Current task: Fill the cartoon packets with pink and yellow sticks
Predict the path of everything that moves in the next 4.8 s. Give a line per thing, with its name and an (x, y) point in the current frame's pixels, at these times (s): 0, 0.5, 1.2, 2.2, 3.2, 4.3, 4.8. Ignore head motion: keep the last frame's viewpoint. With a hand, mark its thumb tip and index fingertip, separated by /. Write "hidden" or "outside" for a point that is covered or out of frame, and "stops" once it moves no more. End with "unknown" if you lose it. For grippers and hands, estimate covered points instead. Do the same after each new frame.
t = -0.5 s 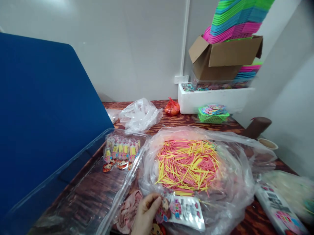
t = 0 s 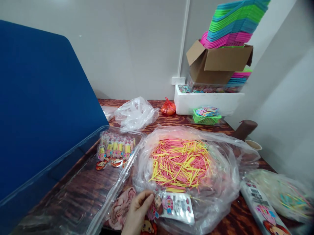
pink cartoon girl packet: (152, 212) (158, 218) (176, 223) hidden (157, 210) (158, 202) (158, 203)
bunch of yellow and pink sticks: hidden hidden hidden hidden (191, 172) (182, 197) (186, 198)
left hand: (155, 195)/(156, 202) (162, 202)/(163, 206) (177, 199)/(177, 209) unknown

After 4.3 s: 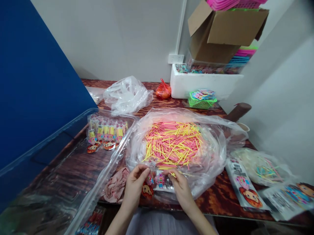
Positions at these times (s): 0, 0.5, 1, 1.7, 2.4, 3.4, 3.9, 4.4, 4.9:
pink cartoon girl packet: (150, 180) (150, 180) (152, 179) (152, 182) (154, 180) (152, 179) (157, 183) stops
bunch of yellow and pink sticks: (173, 174) (176, 175) (177, 175) (177, 177) (179, 174) (181, 156) (182, 148) (172, 156) (169, 157)
left hand: (149, 170)/(148, 171) (151, 169)/(152, 172) (152, 169)/(155, 171) (153, 171)/(156, 168) (155, 170)/(158, 168) (153, 169)/(155, 167) (158, 171)/(160, 169) (160, 173)/(163, 173) (158, 174)/(161, 173)
right hand: (169, 174)/(164, 176) (172, 174)/(167, 173) (172, 174)/(167, 172) (173, 175)/(167, 175) (174, 173)/(168, 173) (184, 149)/(178, 150) (179, 145)/(179, 145) (171, 152)/(166, 156) (166, 153)/(164, 159)

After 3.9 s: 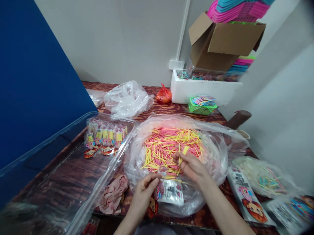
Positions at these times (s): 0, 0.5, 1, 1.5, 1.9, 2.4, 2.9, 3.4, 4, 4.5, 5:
pink cartoon girl packet: (158, 192) (159, 193) (157, 194) (158, 186) (141, 155) (139, 160) stops
bunch of yellow and pink sticks: (184, 155) (173, 164) (170, 165) (159, 177) (141, 152) stops
bunch of pink sticks: hidden hidden hidden hidden hidden hidden hidden (185, 140) (186, 161) (179, 187) (186, 188)
left hand: (158, 179)/(160, 177) (160, 181)/(163, 181) (159, 182)/(162, 182) (157, 175)/(158, 172) (140, 152)/(138, 147) (138, 158)/(133, 148) (141, 168)/(141, 156) (145, 174)/(145, 162) (160, 180)/(158, 161) (166, 189)/(170, 187) (169, 184)/(168, 185)
right hand: (180, 152)/(180, 152) (172, 160)/(167, 164) (167, 161)/(165, 167) (164, 163)/(159, 166) (172, 131)/(169, 131) (176, 131)/(173, 131) (186, 133)/(185, 135) (184, 143)/(184, 147) (183, 161)/(179, 164) (175, 186)/(170, 187) (181, 187)/(175, 186)

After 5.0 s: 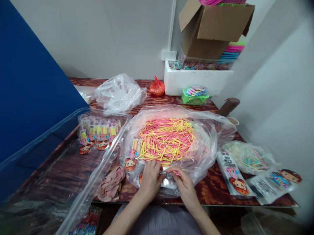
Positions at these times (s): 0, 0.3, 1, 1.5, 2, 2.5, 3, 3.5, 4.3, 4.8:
pink cartoon girl packet: (164, 180) (164, 180) (159, 174) (156, 173) (155, 179) (154, 180) (156, 183) (152, 178) (135, 147) (134, 153)
bunch of pink sticks: (177, 173) (177, 173) (178, 173) (181, 167) (165, 176) (181, 162) (171, 158) (154, 173) (136, 145) (136, 147)
left hand: (163, 172)/(162, 173) (161, 168)/(161, 173) (158, 161)/(156, 167) (155, 165)/(156, 169) (156, 168)/(156, 178) (155, 169)/(157, 176) (159, 171)/(163, 173) (152, 170)/(155, 167) (133, 146)/(130, 140) (133, 149)/(132, 143)
right hand: (172, 172)/(167, 172) (172, 173)/(167, 172) (173, 172)/(169, 173) (176, 167)/(172, 169) (161, 177)/(161, 183) (175, 161)/(172, 163) (171, 152)/(167, 154) (158, 166)/(154, 164) (171, 129)/(166, 129) (179, 127)/(175, 128)

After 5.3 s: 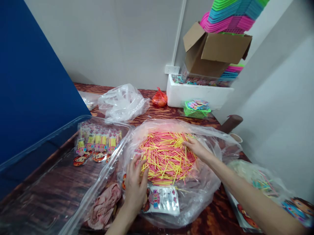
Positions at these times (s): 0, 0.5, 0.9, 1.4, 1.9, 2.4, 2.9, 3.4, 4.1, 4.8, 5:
pink cartoon girl packet: (161, 200) (161, 200) (161, 200) (161, 200) (161, 200) (156, 197) (147, 196) (147, 203) (153, 204) (156, 203) (155, 198)
bunch of yellow sticks: (185, 139) (170, 167) (171, 178) (172, 194) (179, 193) (180, 193) (178, 194) (179, 193) (173, 169) (167, 177) (161, 187)
left hand: (146, 169)/(147, 161) (166, 160)/(165, 151) (173, 189)/(178, 179) (162, 194)/(165, 199) (166, 191)/(164, 193) (160, 182)/(161, 184) (149, 178)/(149, 186) (153, 182)/(152, 186) (158, 185)/(160, 191) (157, 187)/(162, 186) (156, 185)/(160, 181)
right hand: (184, 141)/(184, 146) (168, 170)/(170, 173) (164, 188)/(161, 191) (170, 195)/(166, 202) (175, 193)/(170, 198) (176, 194)/(172, 199) (174, 195)/(170, 201) (175, 194)/(171, 198) (173, 164)/(167, 166) (164, 178)/(160, 174) (168, 176)/(165, 171)

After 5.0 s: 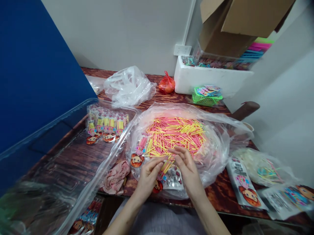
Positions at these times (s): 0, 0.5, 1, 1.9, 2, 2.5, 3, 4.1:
pink cartoon girl packet: (161, 174) (150, 165) (140, 148) stops
pink cartoon girl packet: hidden (166, 178) (166, 178) (164, 175) (163, 174) (163, 175) (159, 175) (163, 173)
bunch of yellow sticks: (167, 165) (154, 155) (143, 141) stops
left hand: (162, 164)/(167, 160) (149, 150)/(152, 148) (166, 171)/(166, 169) (165, 166)/(166, 170) (164, 166)/(166, 169) (164, 167)/(165, 173) (160, 167)/(162, 172) (159, 166)/(162, 170)
right hand: (175, 156)/(172, 151) (179, 157)/(176, 152) (187, 158)/(184, 158) (174, 164)/(176, 173) (180, 155)/(177, 159) (191, 127)/(184, 127) (191, 129)/(187, 129) (189, 142)/(185, 147)

